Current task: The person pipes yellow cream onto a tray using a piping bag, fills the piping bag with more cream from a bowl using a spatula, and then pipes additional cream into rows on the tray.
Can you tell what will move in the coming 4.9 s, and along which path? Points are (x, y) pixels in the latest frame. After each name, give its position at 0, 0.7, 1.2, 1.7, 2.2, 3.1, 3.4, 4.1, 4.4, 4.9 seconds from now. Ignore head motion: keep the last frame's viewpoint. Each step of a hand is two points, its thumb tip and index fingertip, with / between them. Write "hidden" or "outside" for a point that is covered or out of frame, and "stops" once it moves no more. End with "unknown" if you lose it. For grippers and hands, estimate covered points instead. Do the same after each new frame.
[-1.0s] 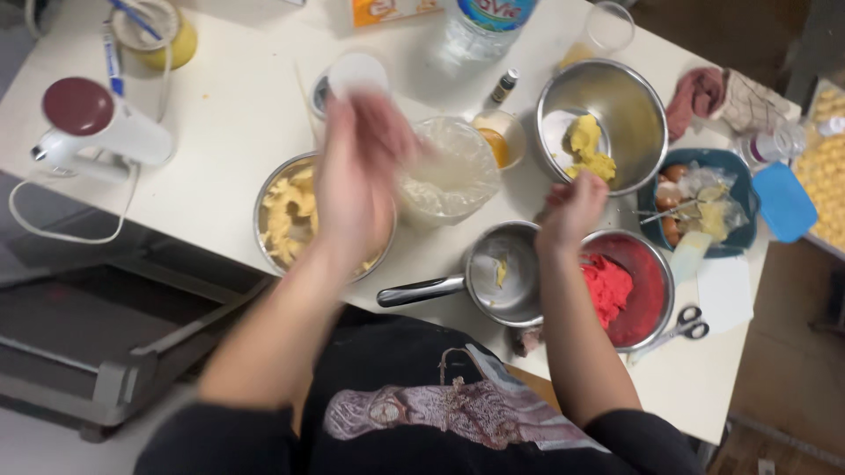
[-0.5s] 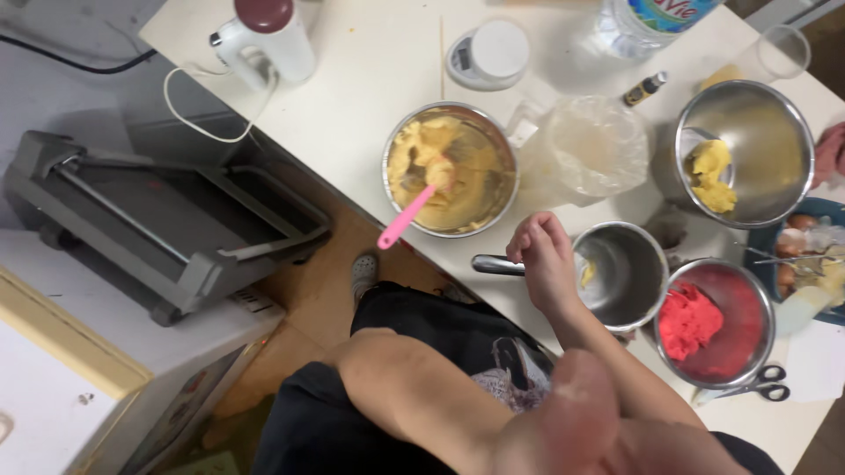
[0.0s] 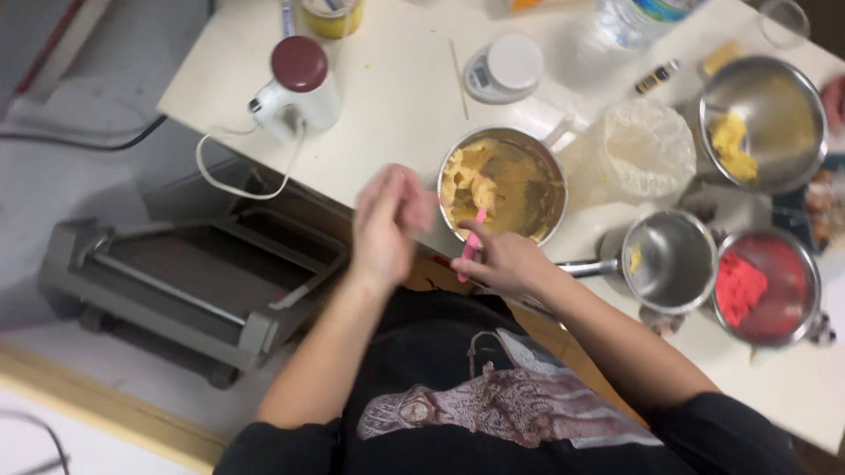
pink spatula: (478, 224) (531, 200) (524, 138) (536, 230) (496, 234) (635, 219) outside (781, 165) (775, 164) (781, 157)
steel mixing bowl of pale yellow cream: (502, 189) (502, 188) (502, 188) (518, 210) stops
left hand: (392, 179)/(422, 195) (453, 201)/(443, 208) (465, 143)/(468, 140) (479, 171)/(478, 162) (451, 175)/(467, 177) (411, 154)/(430, 156) (463, 117)/(485, 116) (522, 155)/(534, 153) (533, 160)/(545, 159) (536, 164)/(546, 163)
right hand: (457, 266)/(466, 238) (565, 244)/(572, 239) (562, 175)/(539, 155) (549, 258)/(553, 260) (501, 268)/(489, 260) (611, 287)/(608, 258) (843, 268)/outside (727, 218)/(738, 188) (722, 212)/(730, 184) (725, 208)/(734, 178)

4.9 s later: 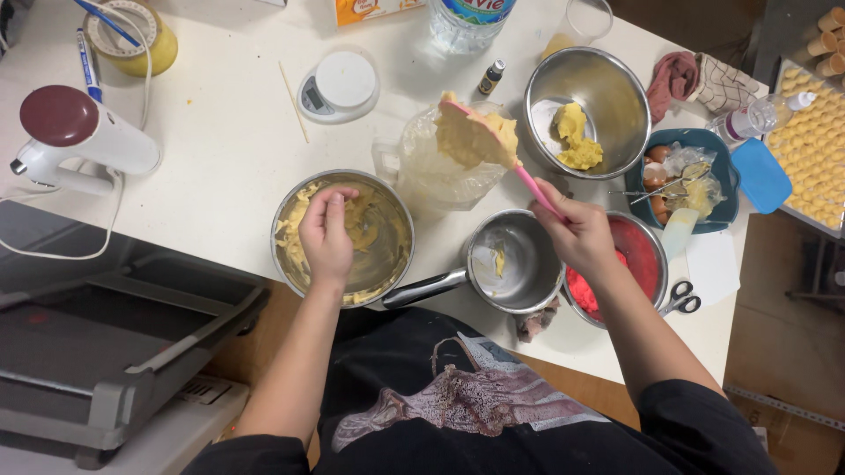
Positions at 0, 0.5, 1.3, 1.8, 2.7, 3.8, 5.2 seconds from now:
pink spatula: (519, 169) (519, 168) (526, 174) (407, 258) (351, 245) (483, 229) (513, 171)
steel mixing bowl of pale yellow cream: (345, 239) (345, 239) (345, 239) (356, 234) (365, 241) (337, 239) (337, 239)
left hand: (336, 196)/(350, 193) (331, 199)/(346, 196) (296, 209)/(313, 207) (281, 201)/(292, 194) (330, 192)/(343, 185) (196, 160)/(239, 159) (317, 212)/(334, 205)
right hand: (536, 212)/(538, 182) (536, 210)/(538, 179) (541, 224)/(539, 193) (446, 274)/(433, 259) (371, 253)/(378, 252) (498, 268)/(494, 249) (531, 203)/(523, 195)

